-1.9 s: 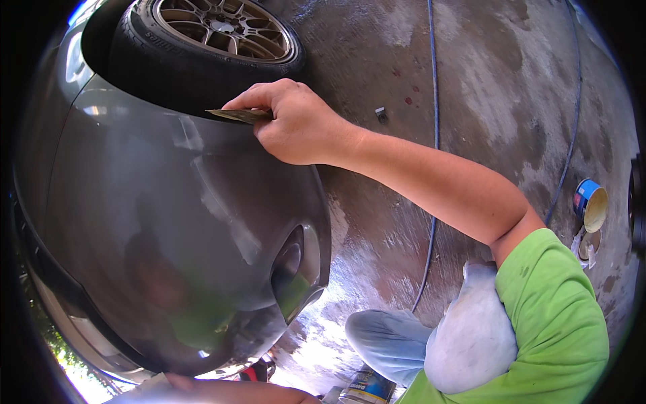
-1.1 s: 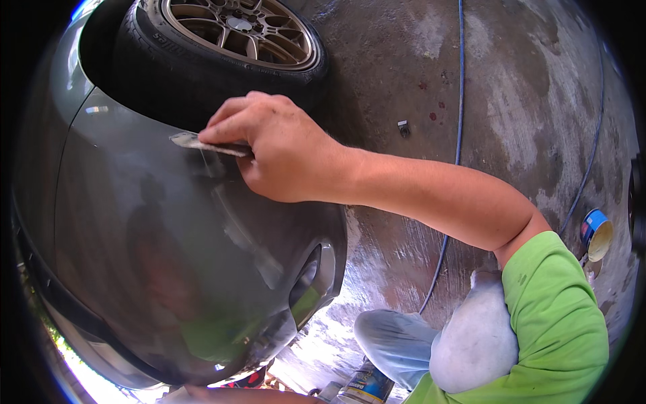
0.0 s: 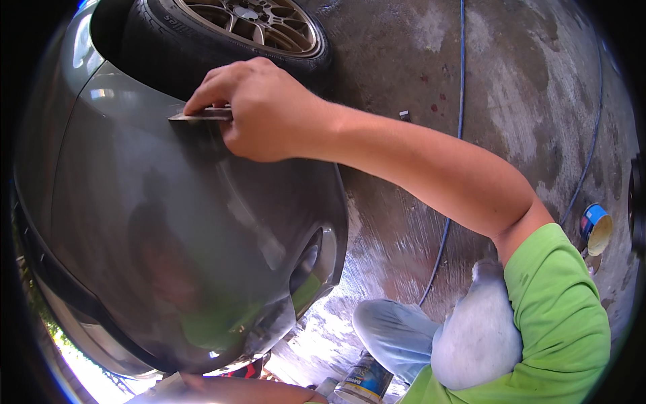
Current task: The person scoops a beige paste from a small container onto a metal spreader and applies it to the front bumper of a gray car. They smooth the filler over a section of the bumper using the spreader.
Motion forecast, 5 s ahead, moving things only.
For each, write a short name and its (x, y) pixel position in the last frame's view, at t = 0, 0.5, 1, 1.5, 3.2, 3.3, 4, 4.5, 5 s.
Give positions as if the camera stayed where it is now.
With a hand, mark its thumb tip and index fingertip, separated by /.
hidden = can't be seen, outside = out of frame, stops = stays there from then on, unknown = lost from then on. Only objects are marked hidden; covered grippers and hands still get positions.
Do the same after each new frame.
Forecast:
small metal putty spreader: (205, 115) (244, 113) (202, 118) (241, 157) (410, 230) (414, 227) (421, 250) (433, 222) (390, 195)
wide metal mixing plate: (161, 390) (152, 387) (158, 389) (161, 389) (287, 243) (299, 244) (365, 279) (352, 288) outside
left hand: (148, 401)/(133, 390) (148, 394)/(136, 386) (150, 400)/(136, 390) (153, 383)/(142, 390) (276, 281)/(242, 259) (291, 276)/(256, 250) (366, 294)/(348, 279) (338, 302)/(320, 281) (185, 398)/(171, 400)
right hand: (225, 130)/(194, 118) (256, 123)/(219, 113) (222, 137)/(202, 120) (256, 159)/(223, 145) (394, 209)/(368, 223) (394, 214)/(376, 230) (435, 268)/(414, 279) (443, 241)/(422, 257) (403, 199)/(369, 190)

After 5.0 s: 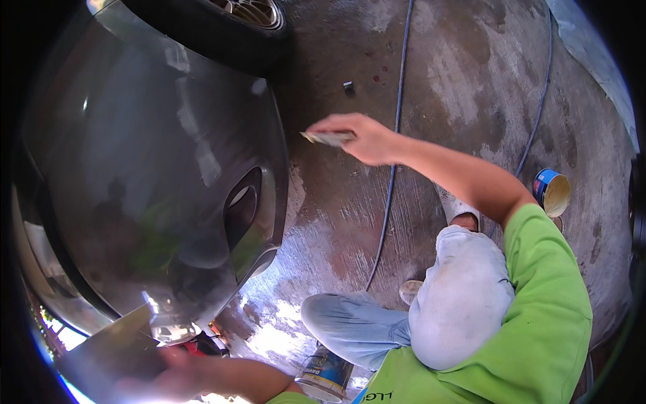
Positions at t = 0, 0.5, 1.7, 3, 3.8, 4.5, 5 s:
small metal putty spreader: (329, 137) (275, 88) (303, 83) (199, 57) (189, 60) (219, 164) (251, 190)
wide metal mixing plate: (111, 359) (94, 342) (94, 341) (87, 316) (82, 317) stops
left hand: (112, 346)/(101, 352) (88, 342)/(76, 347) (83, 357)/(72, 346) (82, 330)/(80, 324) (82, 332)/(77, 328) stops
right hand: (342, 143)/(309, 132) (296, 94)/(262, 87) (319, 83)/(292, 79) (214, 70)/(191, 53) (206, 68)/(182, 60) (233, 176)/(204, 160) (263, 198)/(237, 189)

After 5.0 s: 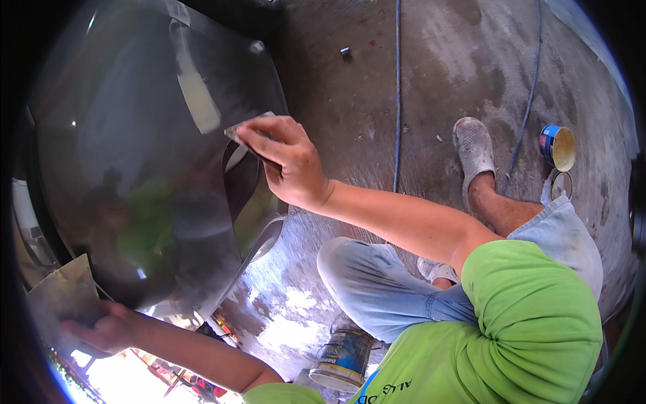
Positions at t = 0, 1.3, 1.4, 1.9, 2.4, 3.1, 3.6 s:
small metal putty spreader: (252, 139) (243, 137) (242, 140) (216, 36) (191, 68) (258, 157) (280, 230)
wide metal mixing plate: (66, 305) (64, 300) (65, 301) (66, 306) (66, 310) (67, 302) (217, 229)
left hand: (62, 318)/(58, 321) (62, 307)/(59, 317) (60, 311)/(58, 318) (62, 319)/(61, 318) (66, 321)/(64, 325) (60, 318)/(64, 319) (209, 251)/(186, 241)
right hand: (266, 151)/(237, 136) (248, 171)/(225, 144) (243, 183)/(219, 155) (240, 41)/(203, 33) (211, 72)/(175, 72) (275, 175)/(247, 173) (303, 257)/(281, 258)

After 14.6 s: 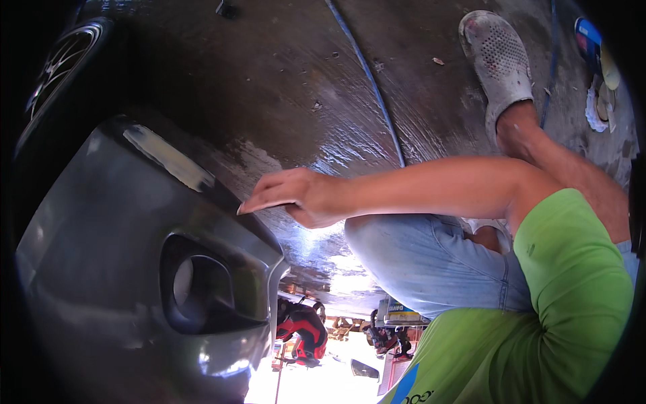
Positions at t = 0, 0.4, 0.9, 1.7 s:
small metal putty spreader: (266, 205) (300, 363) (362, 311) (287, 280)
wide metal mixing plate: hidden (198, 374) (247, 390) (225, 322)
right hand: (278, 207)/(234, 211) (323, 372)/outside (367, 294)/(299, 323) (316, 289)/(302, 301)

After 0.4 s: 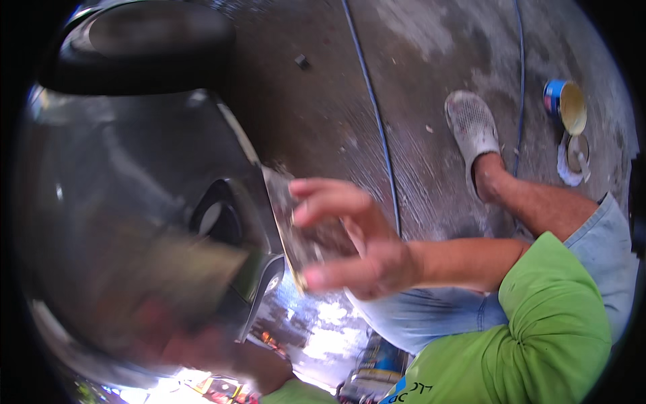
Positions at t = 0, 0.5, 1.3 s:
small metal putty spreader: (308, 230) (355, 214) (308, 209)
wide metal mixing plate: (187, 278) (233, 291) (239, 243)
left hand: (159, 265)/(142, 263) (224, 314)/(195, 289) (232, 250)/(216, 233)
right hand: (312, 274)/(303, 279) (359, 211)/(324, 186) (322, 231)/(314, 223)

